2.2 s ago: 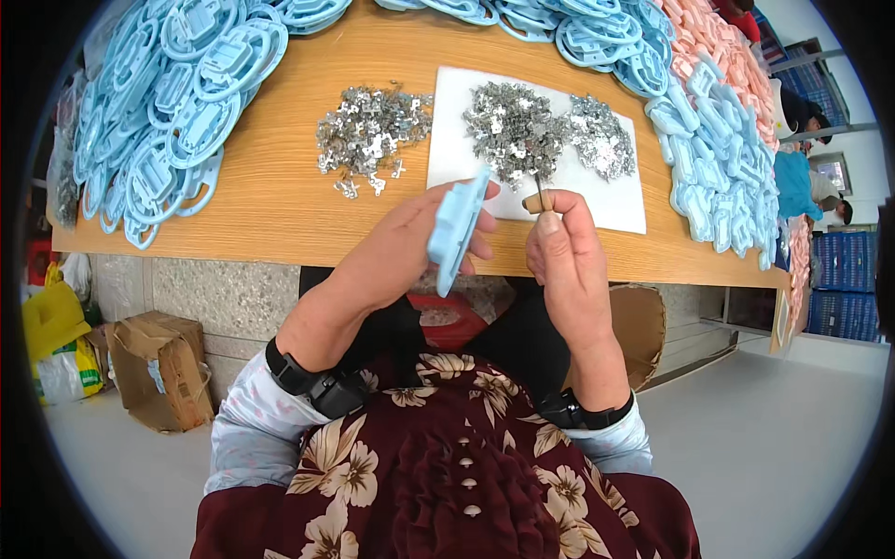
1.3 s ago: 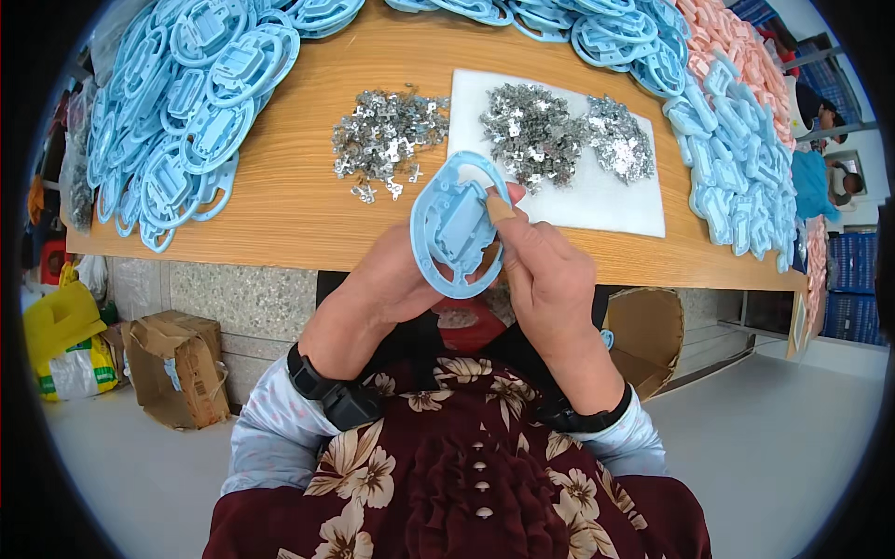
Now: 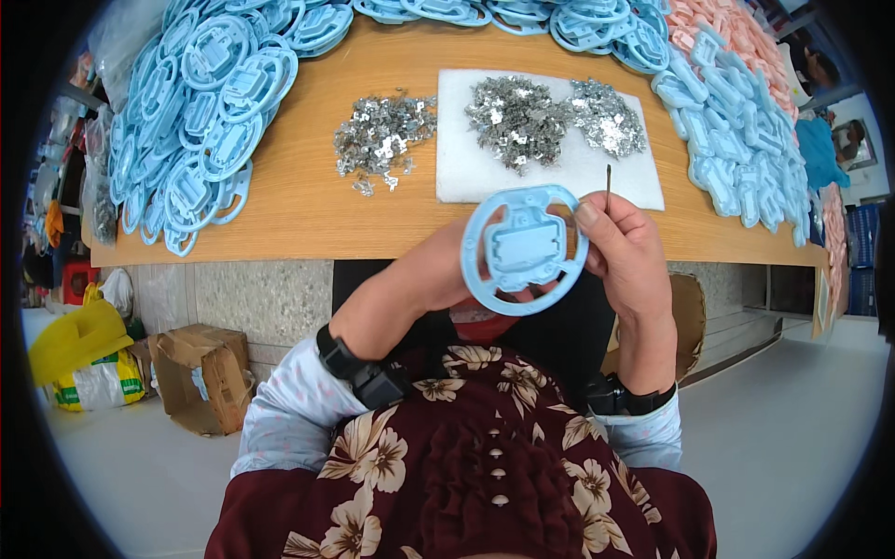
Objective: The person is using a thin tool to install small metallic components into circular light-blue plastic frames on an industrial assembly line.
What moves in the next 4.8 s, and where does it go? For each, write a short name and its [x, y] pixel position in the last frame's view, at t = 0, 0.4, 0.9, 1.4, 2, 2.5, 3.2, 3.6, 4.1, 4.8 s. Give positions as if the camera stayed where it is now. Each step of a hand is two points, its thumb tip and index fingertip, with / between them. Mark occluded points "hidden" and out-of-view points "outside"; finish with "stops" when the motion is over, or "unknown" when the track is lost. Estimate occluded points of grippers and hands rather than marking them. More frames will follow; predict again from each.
light-blue circular plastic frame: [524, 250] [543, 269] [475, 226] [477, 226] [488, 242] [482, 232] [481, 234] [484, 232] [495, 241] [475, 220]
thin metal hand tool: [608, 190] [572, 209] hidden hidden [568, 184] [549, 157] [497, 205] [530, 233] [571, 196] [546, 195]
left hand: [524, 221]/[551, 216] [505, 283]/[524, 245] [471, 221]/[473, 181] [476, 218]/[480, 179] [516, 196]/[514, 190] [480, 176]/[491, 181] [466, 179]/[480, 177] [465, 178]/[481, 176] [480, 199]/[497, 185] [482, 194]/[519, 207]
right hand: [582, 208]/[568, 218] [560, 218]/[549, 237] [601, 156]/[605, 150] [601, 155]/[605, 156] [555, 198]/[563, 195] [525, 182]/[531, 190] [507, 219]/[507, 206] [532, 250]/[513, 203] [531, 210]/[515, 204] [506, 203]/[507, 182]

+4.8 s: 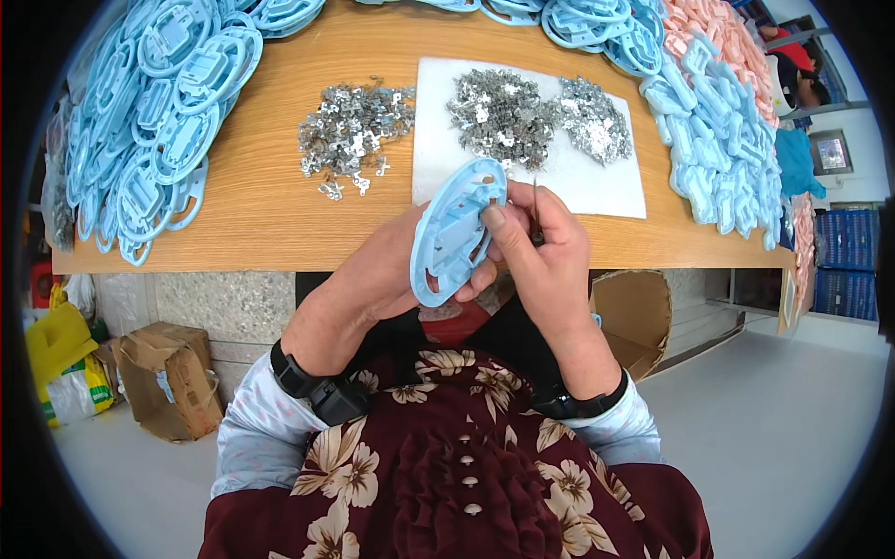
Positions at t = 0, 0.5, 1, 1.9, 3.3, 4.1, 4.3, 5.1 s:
light-blue circular plastic frame: [457, 232] [455, 241] [596, 283] hidden hidden hidden hidden hidden
light-blue circular plastic frame: hidden hidden hidden hidden [249, 22] [489, 256] [459, 263] [439, 281]
thin metal hand tool: [536, 205] [560, 201] [666, 277] hidden [527, 179] [565, 228] [560, 198] [473, 202]
left hand: [469, 207]/[506, 219] [461, 205]/[523, 248] [517, 252]/[534, 273] [303, 65]/[295, 32] [231, 82]/[230, 66] [465, 223]/[486, 222] [450, 220]/[474, 207] [446, 198]/[459, 210]
right hand: [492, 213]/[491, 189] [520, 211]/[507, 204] [640, 280]/[632, 283] [617, 243]/[607, 242] [527, 198]/[513, 184] [547, 237]/[530, 231] [531, 194]/[538, 183] [488, 230]/[498, 218]

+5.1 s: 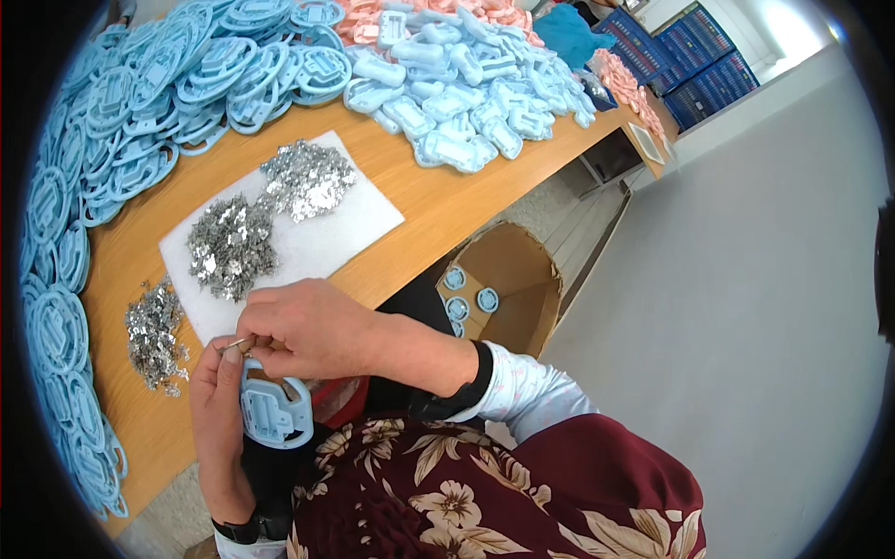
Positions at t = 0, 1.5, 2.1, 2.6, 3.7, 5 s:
light-blue circular plastic frame: [274, 405] [262, 357] [259, 359] [263, 360] [261, 347] [268, 352]
thin metal hand tool: [238, 344] [282, 292] [290, 319] [293, 316] [309, 297] [304, 293]
left hand: [231, 345]/[250, 343] [228, 329]/[237, 318] [225, 329]/[235, 317] [228, 325]/[237, 315] [243, 337]/[233, 316] [241, 339]/[239, 313]
right hand: [263, 353]/[262, 340] [280, 319]/[278, 312] [269, 330]/[268, 322] [271, 326]/[270, 317] [290, 308]/[279, 295] [288, 321]/[285, 314]

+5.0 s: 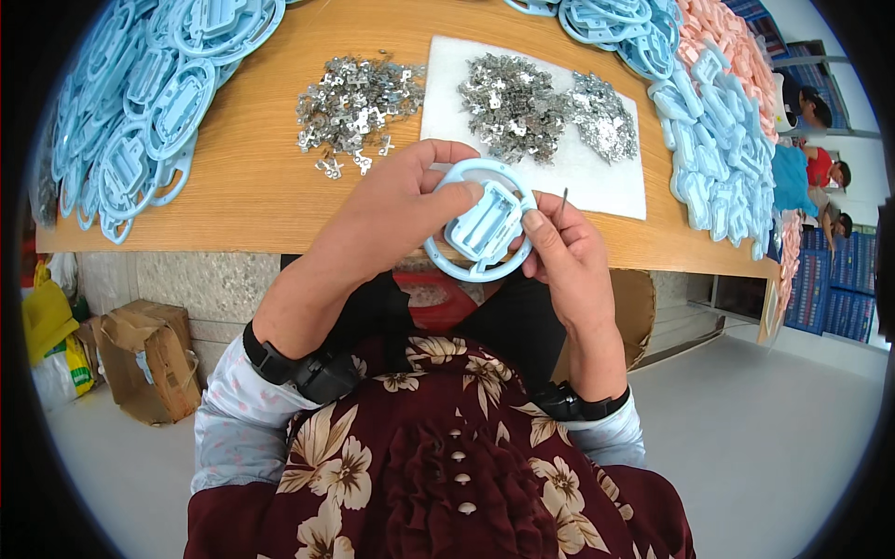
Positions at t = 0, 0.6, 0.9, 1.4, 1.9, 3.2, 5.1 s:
light-blue circular plastic frame: [478, 221] [494, 254] [457, 231] [423, 323] [375, 302] [416, 214] [440, 221]
thin metal hand tool: [562, 205] [588, 210] [553, 222] [464, 187] [386, 155] hidden hidden
left hand: [478, 189]/[477, 164] [472, 220]/[495, 199] [458, 183]/[510, 205] [417, 283]/[446, 251] [364, 247]/[388, 228] [406, 159]/[416, 154] [434, 162]/[436, 161]
right hand: [531, 214]/[518, 204] [543, 223]/[517, 212] [499, 217]/[511, 184] [459, 202]/[457, 181] [388, 171]/[399, 162] [493, 220]/[500, 208] [497, 220]/[476, 187]

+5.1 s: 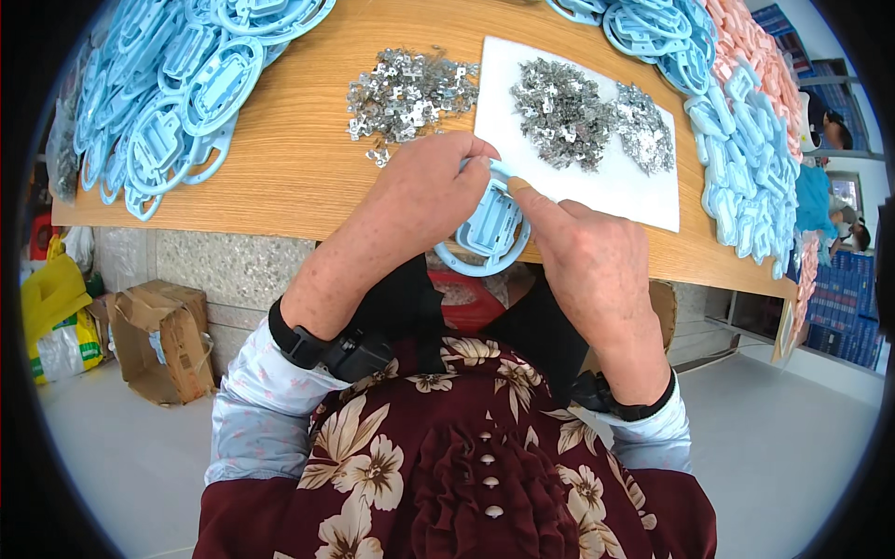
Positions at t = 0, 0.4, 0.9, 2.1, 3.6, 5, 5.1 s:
light-blue circular plastic frame: [484, 219] [484, 217] [503, 230] [512, 241] [541, 282] [514, 279] [506, 287]
thin metal hand tool: hidden hidden [564, 189] [602, 206] [619, 159] [579, 164] [576, 162]
left hand: [482, 161]/[482, 160] [480, 157]/[484, 157] [496, 165]/[512, 168] [518, 206]/[567, 246] [539, 241]/[551, 236] [527, 220]/[531, 232] [523, 229]/[527, 241]
right hand: [544, 222]/[525, 188] [544, 211]/[533, 205] [561, 204]/[547, 199] [591, 224]/[561, 225] [614, 178]/[616, 168] [569, 169]/[579, 155] [563, 166]/[572, 150]

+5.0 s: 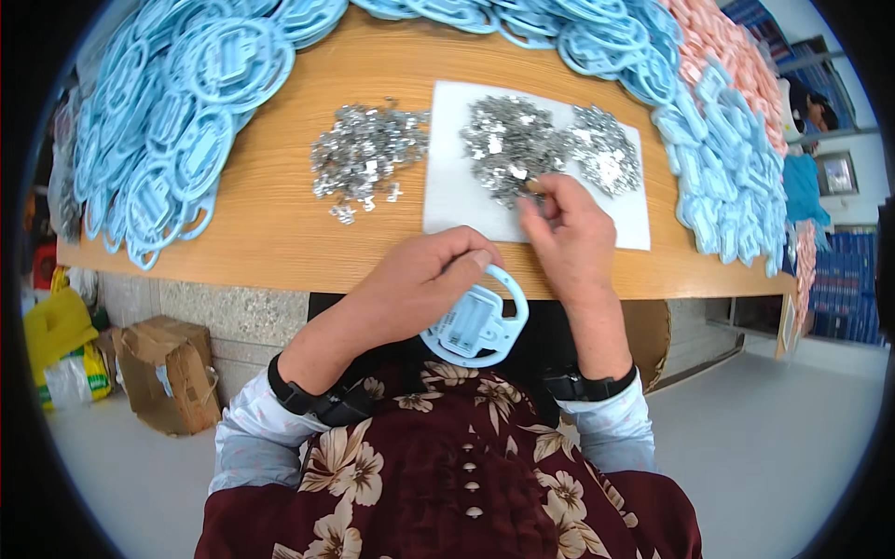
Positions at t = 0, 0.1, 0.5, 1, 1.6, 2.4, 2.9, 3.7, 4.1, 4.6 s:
light-blue circular plastic frame: [474, 316] [466, 324] [415, 333] [397, 312] [397, 282] [417, 266] stops
thin metal hand tool: [536, 197] [530, 197] [394, 177] [408, 181] [455, 185] [480, 244] [465, 247] [432, 240] stops
small metal contact clip: hidden hidden hidden [402, 202] [421, 210] [442, 239] hidden hidden hidden hidden
left hand: [482, 260]/[489, 269] [478, 269]/[485, 279] [426, 278]/[437, 289] [393, 243]/[406, 254] [405, 217]/[405, 220] [419, 210]/[423, 205] [420, 234]/[427, 203] [413, 233]/[423, 201] stops
right hand: [525, 204]/[535, 188] [518, 201]/[525, 185] [408, 189]/[410, 177] [415, 193]/[421, 175] [434, 216]/[448, 208] [453, 249]/[458, 236] [453, 252]/[454, 234] [472, 266]/[449, 245] [467, 260]/[446, 239] [481, 253]/[466, 234]

